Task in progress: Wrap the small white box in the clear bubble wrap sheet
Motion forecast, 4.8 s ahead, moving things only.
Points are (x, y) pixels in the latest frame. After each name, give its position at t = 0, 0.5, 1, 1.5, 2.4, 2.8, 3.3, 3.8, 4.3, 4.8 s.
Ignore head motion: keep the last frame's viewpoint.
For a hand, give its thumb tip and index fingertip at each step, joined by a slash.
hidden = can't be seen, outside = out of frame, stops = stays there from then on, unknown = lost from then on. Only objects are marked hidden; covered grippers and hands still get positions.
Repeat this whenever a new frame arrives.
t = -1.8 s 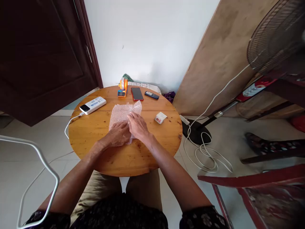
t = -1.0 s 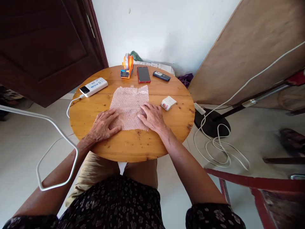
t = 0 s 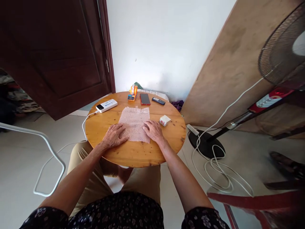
clear bubble wrap sheet: (134, 124) (135, 125) (136, 126) (136, 127) (138, 128) (138, 128) (126, 128) (138, 125) (139, 128) (135, 128)
small white box: (165, 120) (165, 120) (165, 120) (165, 120) (165, 120) (160, 117) (139, 125) (139, 118) (147, 120) (143, 121)
left hand: (126, 137)/(126, 129) (127, 137)/(126, 130) (127, 138)/(126, 131) (146, 134)/(143, 124) (146, 136)/(144, 126) (146, 136)/(144, 126) (130, 136)/(132, 126) (148, 132)/(148, 121) (139, 136)/(139, 129) (132, 140)/(134, 123)
right hand: (145, 127)/(143, 124) (148, 126)/(144, 124) (149, 127)/(147, 124) (151, 128)/(148, 124) (161, 120)/(163, 113) (157, 117)/(159, 112) (139, 127)/(136, 120) (137, 123)/(134, 113) (145, 123)/(144, 117) (142, 125)/(141, 117)

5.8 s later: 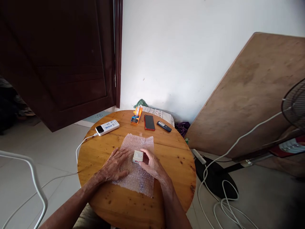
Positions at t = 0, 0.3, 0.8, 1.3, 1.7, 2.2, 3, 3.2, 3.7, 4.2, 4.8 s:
clear bubble wrap sheet: (136, 163) (135, 164) (135, 163) (135, 163) (136, 163) (136, 159) (139, 150) (139, 150) (140, 151) (138, 155) (138, 153)
left hand: (127, 172)/(132, 152) (128, 172)/(132, 152) (127, 171)/(131, 152) (127, 171)/(131, 152) (128, 171)/(131, 153) (127, 169)/(130, 154) (135, 155)/(134, 157) (134, 154)/(134, 155) (134, 155)/(137, 151) (131, 173)/(136, 170) (133, 164)/(134, 166)
right hand: (142, 162)/(140, 150) (141, 162)/(139, 154) (140, 164)/(138, 151) (145, 159)/(143, 148) (144, 174)/(141, 173) (143, 187)/(139, 184) (146, 154)/(144, 156) (144, 153)/(144, 156) (146, 155)/(145, 155) (142, 165)/(139, 151) (146, 161)/(143, 152)

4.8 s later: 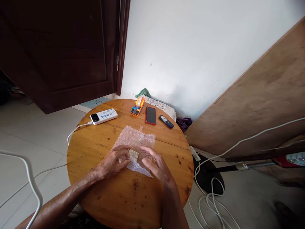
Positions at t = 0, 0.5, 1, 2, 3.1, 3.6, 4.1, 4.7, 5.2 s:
clear bubble wrap sheet: (135, 149) (136, 146) (135, 145) (132, 144) (136, 143) (137, 147) (138, 149) (139, 147) (137, 145)
small white box: (133, 156) (135, 157) (135, 156) (131, 154) hidden (139, 156) (140, 157) (140, 156) hidden
left hand: (127, 160)/(128, 161) (130, 153)/(130, 154) (130, 153)/(131, 153) (114, 151)/(112, 148) (129, 157)/(132, 159) (132, 156)/(136, 157) stops
right hand: (143, 159)/(140, 148) (143, 155)/(145, 160) (145, 152)/(145, 152) (129, 159)/(128, 154) (142, 160)/(135, 148) (147, 154)/(149, 146) unknown

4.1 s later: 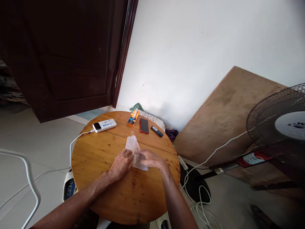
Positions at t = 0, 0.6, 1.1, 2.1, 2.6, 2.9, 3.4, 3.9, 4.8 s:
clear bubble wrap sheet: (135, 153) (136, 151) (134, 149) (133, 150) (132, 150) (134, 149) (133, 149) (133, 154) (132, 159)
left hand: (130, 159)/(133, 161) (131, 159)/(133, 161) (131, 159)/(134, 159) (130, 158)/(129, 159) (129, 159)/(131, 152) (131, 159)/(136, 154) (131, 159)/(136, 157) (129, 158)/(130, 152) (131, 161)/(131, 157)

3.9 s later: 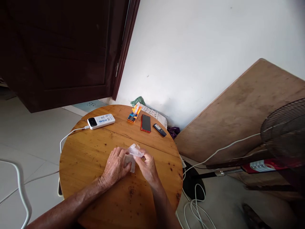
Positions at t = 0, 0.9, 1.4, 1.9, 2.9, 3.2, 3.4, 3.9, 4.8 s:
left hand: (127, 161)/(129, 154) (130, 165)/(130, 160) (131, 155)/(130, 155) unknown
right hand: (136, 156)/(134, 155) (135, 167)/(130, 161) (133, 163)/(133, 151) (135, 157)/(132, 155) (137, 152)/(136, 155) (138, 151)/(137, 154) (137, 153)/(134, 154) (136, 159)/(129, 155) (132, 165)/(138, 147)

